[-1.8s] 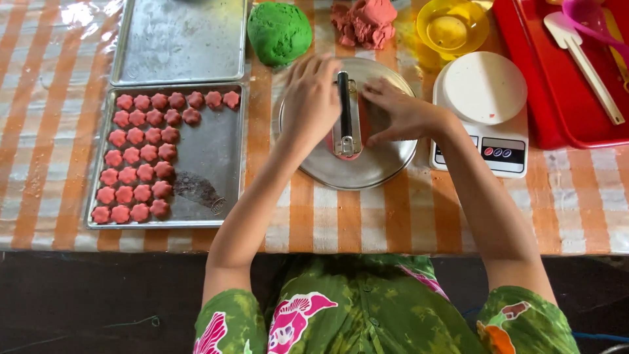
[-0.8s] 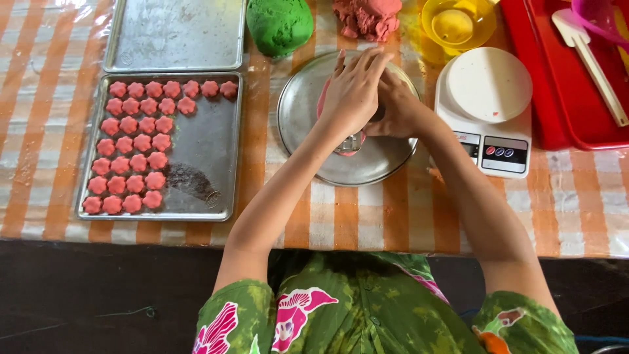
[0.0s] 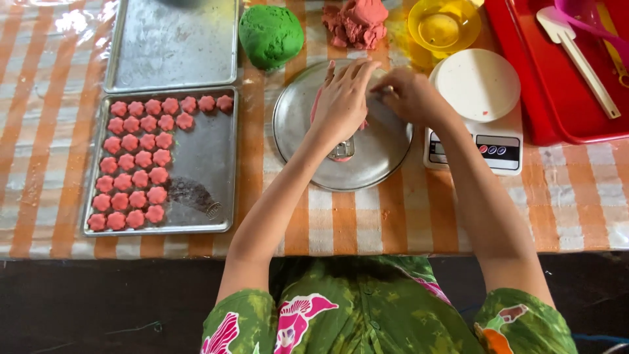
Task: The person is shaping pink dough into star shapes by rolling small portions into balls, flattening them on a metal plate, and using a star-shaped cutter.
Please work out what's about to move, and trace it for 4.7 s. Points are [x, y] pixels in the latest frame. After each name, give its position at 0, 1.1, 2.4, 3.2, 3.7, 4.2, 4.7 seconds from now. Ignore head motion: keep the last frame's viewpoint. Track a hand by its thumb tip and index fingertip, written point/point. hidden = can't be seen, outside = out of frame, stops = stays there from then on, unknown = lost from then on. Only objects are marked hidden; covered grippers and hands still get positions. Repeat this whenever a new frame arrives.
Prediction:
metal cutter with black handle: [343, 133] [341, 133] [335, 127] [336, 115] stops
pink dough scrap strip: [365, 118] [255, 8] [347, 44] [347, 44] [347, 44] hidden hidden
pink dough scrap strip: [316, 106] [316, 106] [316, 106] [314, 114] [305, 149] outside [367, 38]
left hand: [354, 88]/[377, 66] [357, 93]/[367, 93] [366, 67]/[373, 74] [319, 107]/[310, 90] [292, 157]/[301, 159] outside [349, 43]/[350, 40]
right hand: [384, 101]/[370, 91] [275, 18]/[250, 23] [361, 140]/[343, 140] [349, 141]/[329, 132] stops

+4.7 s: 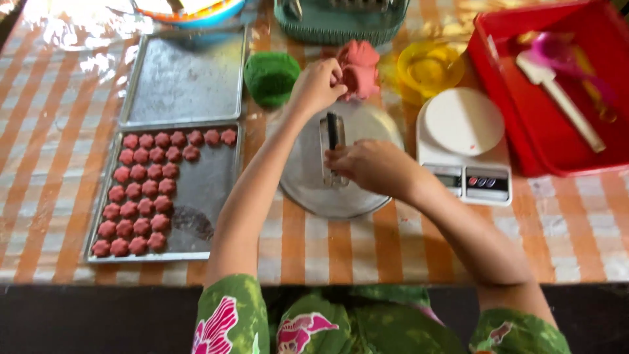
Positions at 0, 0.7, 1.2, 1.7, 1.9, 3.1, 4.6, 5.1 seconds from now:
metal cutter with black handle: [334, 150] [331, 150] [333, 149] [337, 105] [408, 70] outside [364, 32] [364, 32]
pink dough star: hidden hidden hidden [325, 131] [325, 131] [330, 129] [318, 138] [204, 157]
left hand: [343, 84]/[343, 82] [311, 122]/[318, 99] [346, 210]/[312, 152] [344, 208]/[309, 149] [343, 207]/[309, 149] [332, 129]/[337, 116] [318, 145]/[316, 143] [210, 156]/[212, 148]
right hand: [346, 170]/[325, 166] [339, 173]/[325, 167] [324, 137]/[323, 104] [344, 89]/[340, 49] [420, 64]/outside [407, 17]/[395, 11] [352, 177]/[348, 159] [353, 176]/[351, 160]

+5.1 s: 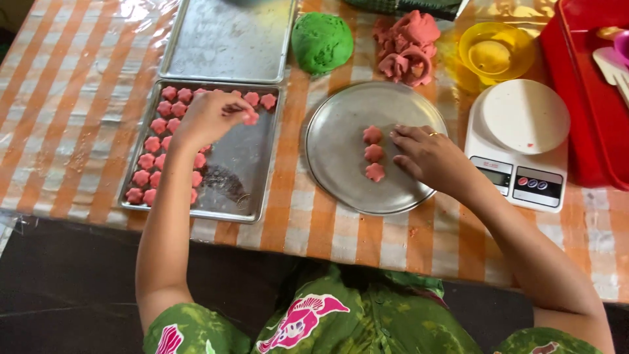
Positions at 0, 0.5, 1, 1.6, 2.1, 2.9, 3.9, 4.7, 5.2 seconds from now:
pink dough star: [372, 135] [372, 135] [372, 135] [376, 136] [370, 136] [283, 99] [263, 116] stops
pink dough star: [374, 152] [374, 152] [374, 152] [374, 152] [374, 152] [374, 152] [377, 154] [373, 126] [221, 128]
left hand: [251, 118]/[254, 109] [244, 114]/[244, 108] [291, 113]/[291, 105] [376, 134]/[382, 128] [359, 141]/[369, 123] [279, 101]/[285, 92] [366, 149]/[375, 144] [371, 140]/[377, 133] [221, 123]/[222, 115]

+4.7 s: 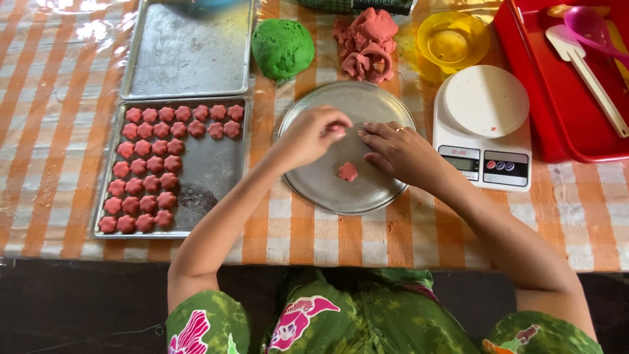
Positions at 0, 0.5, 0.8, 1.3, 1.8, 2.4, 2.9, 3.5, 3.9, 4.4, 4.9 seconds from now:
pink dough star: [336, 128] [191, 145] stops
pink dough star: [348, 172] [348, 172] [348, 172] [348, 172] [351, 174] [215, 139] stops
large pink dough lump: [367, 44] [367, 44] [367, 44] [367, 44] [367, 44] [367, 44] [367, 44] [367, 44] [363, 36] [363, 31] [374, 34]
left hand: [340, 141]/[345, 133] [189, 139]/[190, 131] [190, 141]/[191, 139] [287, 154]/[288, 142] [350, 184]/[352, 171] [219, 140]/[217, 132] [210, 142]/[211, 135] [330, 206]/[332, 194] [325, 193]/[329, 187] [327, 190]/[332, 185] [401, 64]/[396, 17]
right hand: [363, 156]/[363, 141] [364, 156]/[362, 139] [365, 156]/[361, 139] [364, 156]/[361, 138] [365, 156]/[362, 139] [364, 155]/[361, 139] [364, 157]/[362, 139] [410, 23]/[397, 21] [339, 70]/[353, 37] [371, 53]/[374, 37] [407, 10]/outside

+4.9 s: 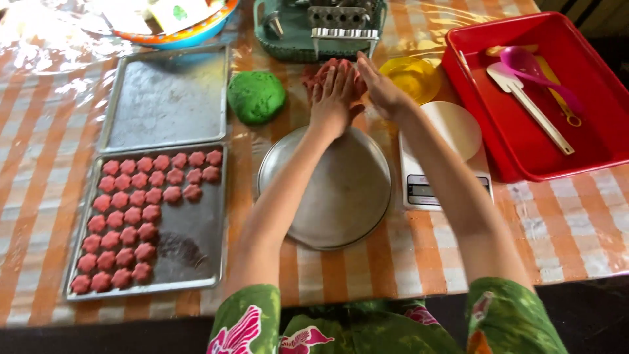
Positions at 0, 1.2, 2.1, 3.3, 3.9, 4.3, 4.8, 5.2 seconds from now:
white spatula: [528, 103] [513, 103] [518, 97] [353, 99] [329, 90] [439, 58] [505, 110] [506, 113]
small pink dough portion: hidden hidden hidden hidden [324, 92] [300, 93] [401, 111] [416, 109]
left hand: [363, 106]/[353, 68] [355, 99]/[351, 61] [315, 75]/[312, 73] [327, 107]/[317, 100] [329, 91]/[317, 103] [298, 69]/[297, 91] [412, 91]/[408, 118] [463, 126]/[464, 108]
right hand: [360, 63]/[359, 53] [523, 113]/[522, 102] [521, 117]/[526, 105] [367, 117]/[370, 111] [344, 110]/[339, 106] [452, 71]/[447, 59] [504, 101]/[508, 113] [501, 102]/[505, 113]

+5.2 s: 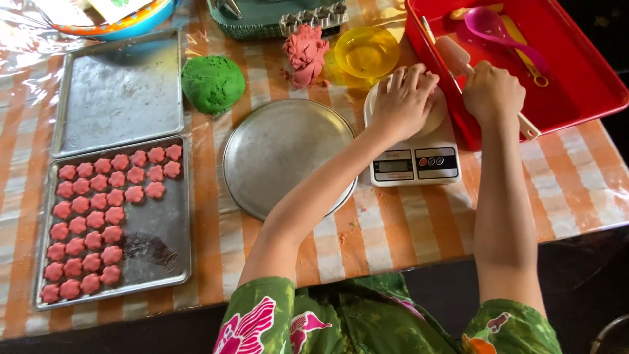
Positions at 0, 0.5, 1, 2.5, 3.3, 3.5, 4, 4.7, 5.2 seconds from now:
white spatula: [480, 81] [481, 81] [479, 87] [481, 86] [466, 87] [463, 107] stops
small pink dough portion: [388, 85] [405, 82] [413, 82] [408, 102] [369, 91] [309, 114] [278, 144] [284, 139] [287, 136]
left hand: [436, 99]/[437, 79] [410, 169]/[406, 180] [419, 103]/[421, 107] [318, 62]/[308, 56] [368, 72]/[371, 97] [296, 81]/[302, 108] [250, 124]/[282, 109] [271, 126]/[285, 137] [277, 128]/[289, 132]
right hand: [476, 70]/[481, 81] [475, 70]/[480, 81] [474, 71]/[480, 82] [472, 75]/[477, 86] [471, 63]/[471, 61] [372, 78]/[364, 67] [266, 144]/[254, 148] [273, 133]/[260, 119] [274, 148]/[278, 153]

